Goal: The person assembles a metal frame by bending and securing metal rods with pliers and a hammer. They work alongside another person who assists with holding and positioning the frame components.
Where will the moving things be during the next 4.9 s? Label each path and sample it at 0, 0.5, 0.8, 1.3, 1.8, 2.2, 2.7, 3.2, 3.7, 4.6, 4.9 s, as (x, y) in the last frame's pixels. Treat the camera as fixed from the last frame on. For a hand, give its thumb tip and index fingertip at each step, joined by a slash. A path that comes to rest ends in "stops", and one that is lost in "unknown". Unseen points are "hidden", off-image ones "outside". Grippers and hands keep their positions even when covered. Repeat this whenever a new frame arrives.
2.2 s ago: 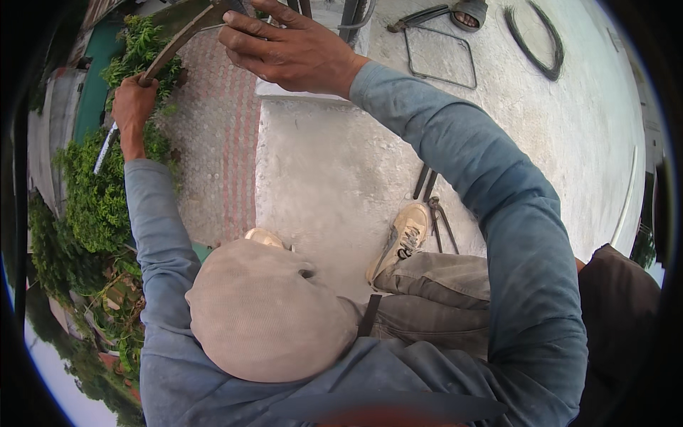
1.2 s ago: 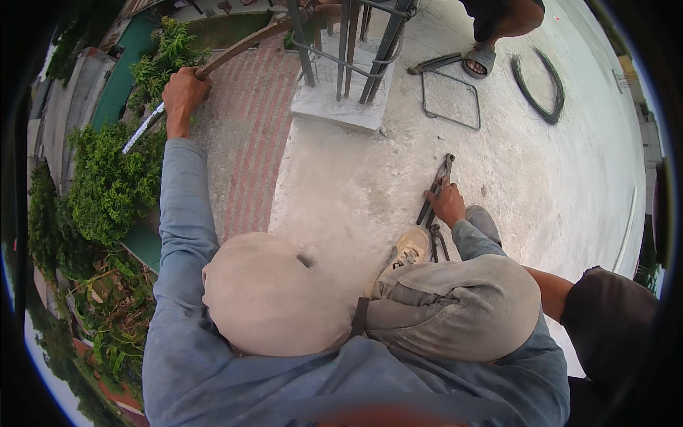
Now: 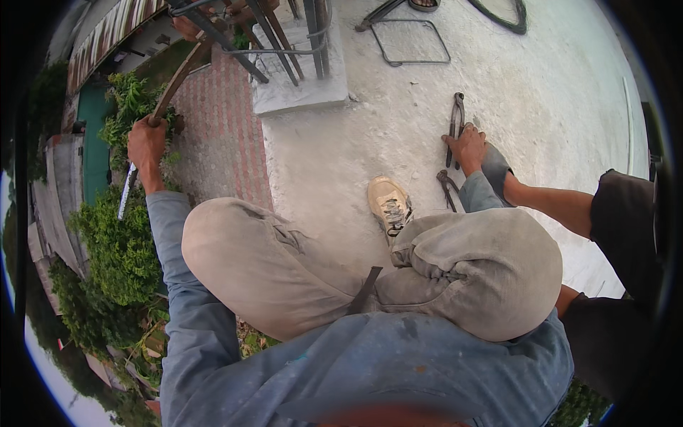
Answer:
pincers with black and orange handles: (456, 126) (421, 122) (376, 128) (365, 116) (373, 87) (371, 79) (351, 103) (282, 110) (282, 110) (256, 100) (262, 106)
right hand: (448, 136)/(469, 128) (425, 127)/(404, 120) (378, 143)/(345, 136) (371, 137)/(355, 125) (394, 108)/(386, 98) (399, 96)/(393, 85) (355, 117)/(356, 117) (271, 121)/(278, 118) (274, 113)/(284, 115) (243, 109)/(255, 114) (254, 113)/(263, 110)

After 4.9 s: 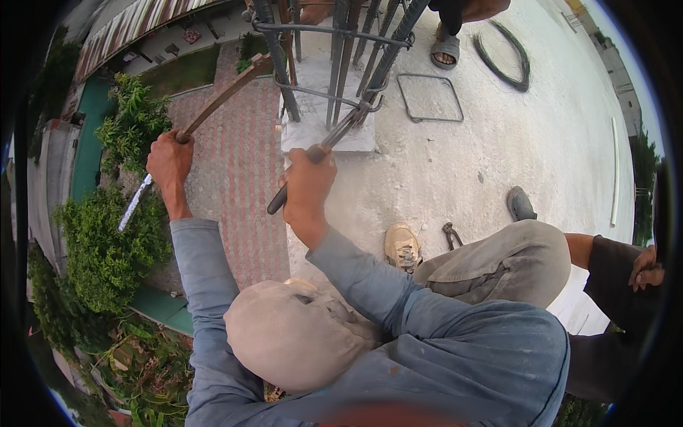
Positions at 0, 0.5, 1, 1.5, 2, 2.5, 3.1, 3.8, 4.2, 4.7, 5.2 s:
long steel rebar bending bar: (186, 133) (187, 130) (189, 126) (193, 124) (189, 128) (188, 128) (193, 124) (181, 135) (177, 139) (179, 126) (238, 212)
pincers with black and orange handles: (319, 152) (327, 151) (301, 139) (314, 130) (311, 143) (304, 150) (431, 185) (451, 177) stops
left hand: (185, 135)/(177, 130) (184, 132)/(180, 129) (188, 131)/(182, 128) (190, 129)/(186, 126) (188, 130)/(182, 128) (188, 131)/(182, 127) (190, 129)/(185, 125) (184, 138)/(176, 132) (182, 142)/(175, 136) (185, 129)/(181, 126) (229, 225)/(223, 226)
right hand: (294, 153)/(302, 151) (310, 165)/(314, 147) (300, 162)/(314, 115) (308, 156)/(320, 112) (299, 163)/(311, 112) (306, 169)/(299, 126) (457, 190)/(431, 182) (348, 117)/(358, 92) (349, 113)/(360, 94) stops

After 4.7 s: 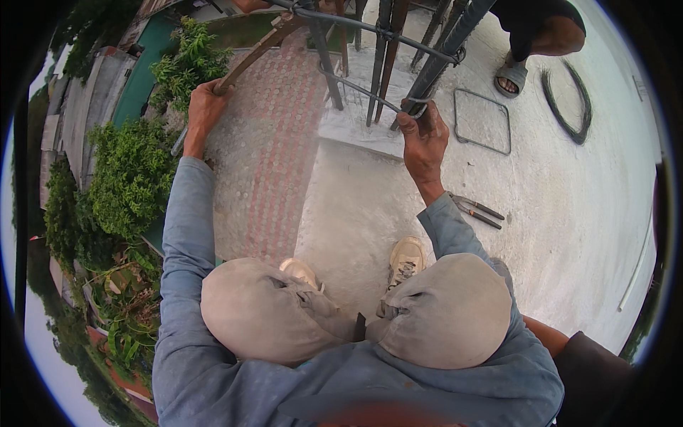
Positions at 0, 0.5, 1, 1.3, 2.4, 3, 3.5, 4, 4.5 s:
long steel rebar bending bar: (224, 85) (261, 181) (247, 151) (243, 145) (318, 213) (314, 206) (347, 213) (350, 210) (359, 210)
left hand: (229, 90)/(226, 86) (248, 191)/(242, 191) (235, 164)/(230, 160) (230, 158)/(225, 152) (330, 225)/(315, 221) (325, 214)/(321, 223) (357, 212)/(358, 222) (354, 209)/(361, 232) (372, 210)/(374, 234)

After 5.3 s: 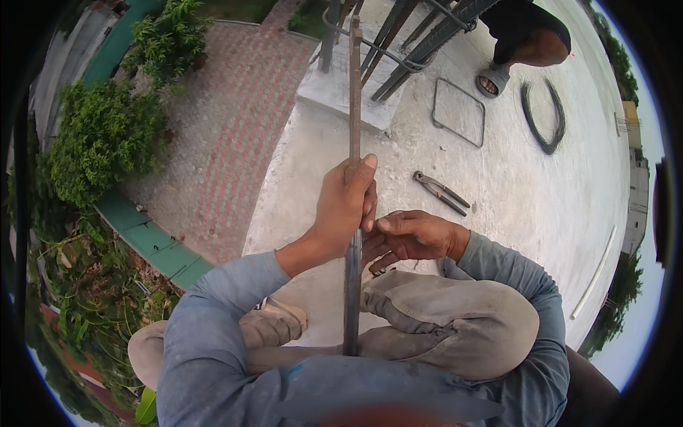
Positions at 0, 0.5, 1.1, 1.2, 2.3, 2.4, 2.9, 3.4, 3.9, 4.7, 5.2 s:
long steel rebar bending bar: (354, 181) (360, 175) (359, 180) (355, 177) (356, 174) (371, 176) (350, 178) (351, 161) (344, 172) (363, 183) (367, 176)
left hand: (373, 156)/(365, 187) (381, 151)/(373, 181) (376, 151)/(371, 182) (371, 151)/(367, 182) (382, 170)/(366, 181) (397, 171)/(383, 184) (373, 178)/(361, 186) (369, 173)/(357, 177) (369, 171)/(356, 176) (390, 170)/(376, 182) (389, 166)/(379, 179)
right hand: (376, 216)/(354, 241) (344, 304)/(361, 307) (362, 280)/(343, 284) (348, 278)/(338, 279) (321, 253)/(328, 259) (336, 249)/(344, 260) (319, 265)/(318, 268) (307, 243)/(304, 242) (302, 240)/(304, 245) (340, 257)/(341, 266) (342, 264)/(350, 265)

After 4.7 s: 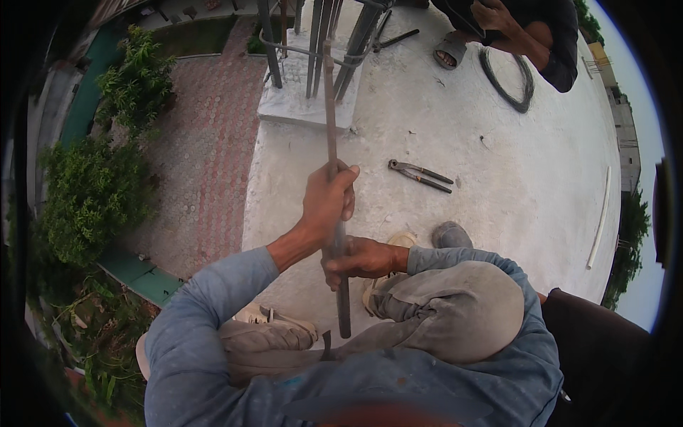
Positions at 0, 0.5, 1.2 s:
long steel rebar bending bar: (334, 187) (337, 179) (351, 175)
left hand: (357, 168)/(346, 182) (355, 164)/(349, 179) (364, 158)/(364, 171)
right hand: (329, 263)/(333, 272) (333, 269)/(341, 269) (351, 256)/(353, 254)

